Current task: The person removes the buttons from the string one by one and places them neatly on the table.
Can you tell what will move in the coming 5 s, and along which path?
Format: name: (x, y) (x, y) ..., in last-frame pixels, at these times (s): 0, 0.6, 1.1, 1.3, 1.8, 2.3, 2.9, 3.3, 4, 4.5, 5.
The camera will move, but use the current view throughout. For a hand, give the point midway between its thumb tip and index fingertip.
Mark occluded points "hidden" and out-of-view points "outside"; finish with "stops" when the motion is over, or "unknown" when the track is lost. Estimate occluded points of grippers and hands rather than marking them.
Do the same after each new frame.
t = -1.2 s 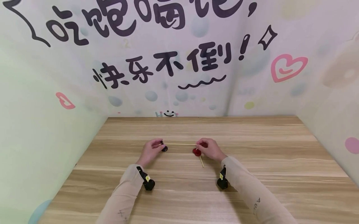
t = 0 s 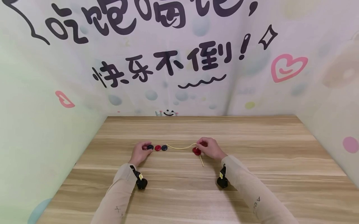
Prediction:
yellow string: (185, 148) (185, 148) (185, 149) (191, 144) (191, 145) (189, 143) (192, 146) stops
left hand: (151, 146) (151, 146) (171, 141) (186, 143) (190, 145) (186, 142) (191, 146) (192, 146) (193, 145) (191, 145) (190, 147)
right hand: (195, 145) (195, 145) (193, 145) (193, 145) (192, 146) (192, 147) (191, 146) (191, 148) (191, 153) stops

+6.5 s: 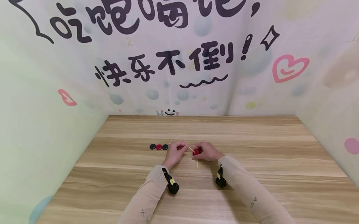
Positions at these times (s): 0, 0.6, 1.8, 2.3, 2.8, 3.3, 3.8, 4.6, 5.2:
red button: (196, 151) (196, 152) (195, 151) (196, 149) (194, 152) (196, 150) (196, 147) (187, 144) (177, 143)
left hand: (188, 146) (188, 146) (187, 147) (188, 147) (188, 147) (189, 146) (194, 146) (187, 145) (178, 144)
right hand: (193, 156) (194, 157) (195, 155) (196, 153) (195, 153) (195, 150) (196, 148) (198, 148) (200, 148)

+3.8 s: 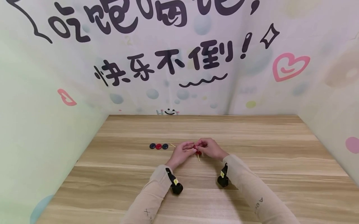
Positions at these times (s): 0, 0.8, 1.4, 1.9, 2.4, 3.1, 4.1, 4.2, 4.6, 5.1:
yellow string: (194, 147) (192, 146) (188, 145) (185, 147) (182, 148) (180, 152) (181, 153) (181, 153) (190, 151) (171, 154)
red button: (195, 147) (186, 144) (176, 143) (168, 147) (157, 147) (142, 146) (146, 145) stops
left hand: (194, 146) (187, 144) (177, 143) (169, 147) (158, 148) (144, 146) (152, 143) (158, 142) (188, 147) (199, 148)

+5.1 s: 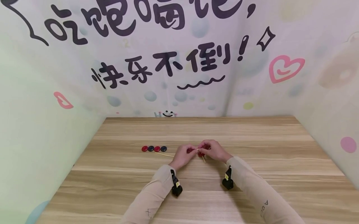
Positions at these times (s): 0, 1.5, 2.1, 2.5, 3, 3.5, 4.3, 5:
yellow string: (170, 156) (168, 158) (170, 157) (170, 156) (170, 156) (171, 157) (189, 154) (192, 157)
red button: (201, 154) (196, 149) (197, 149) (197, 147) (198, 146) (197, 147) (198, 145) (194, 145)
left hand: (197, 150) (195, 147) (195, 143) (196, 141) (194, 143) (195, 143) (191, 146) (195, 145)

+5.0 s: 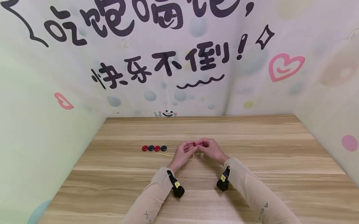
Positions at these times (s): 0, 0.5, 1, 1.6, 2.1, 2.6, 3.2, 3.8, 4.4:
yellow string: (192, 156) (190, 154) (190, 144) (184, 143) (178, 146) (186, 158) (188, 160) (192, 159) (195, 155)
red button: (194, 144) (189, 144) (180, 142) (161, 139) (146, 144) (142, 150) (137, 148) stops
left hand: (195, 145) (190, 144) (182, 142) (163, 140) (148, 145) (143, 150) (139, 147) stops
right hand: (196, 146) (199, 146) (205, 146) (208, 147) (207, 148) (209, 150) (212, 150) (220, 151) (225, 150)

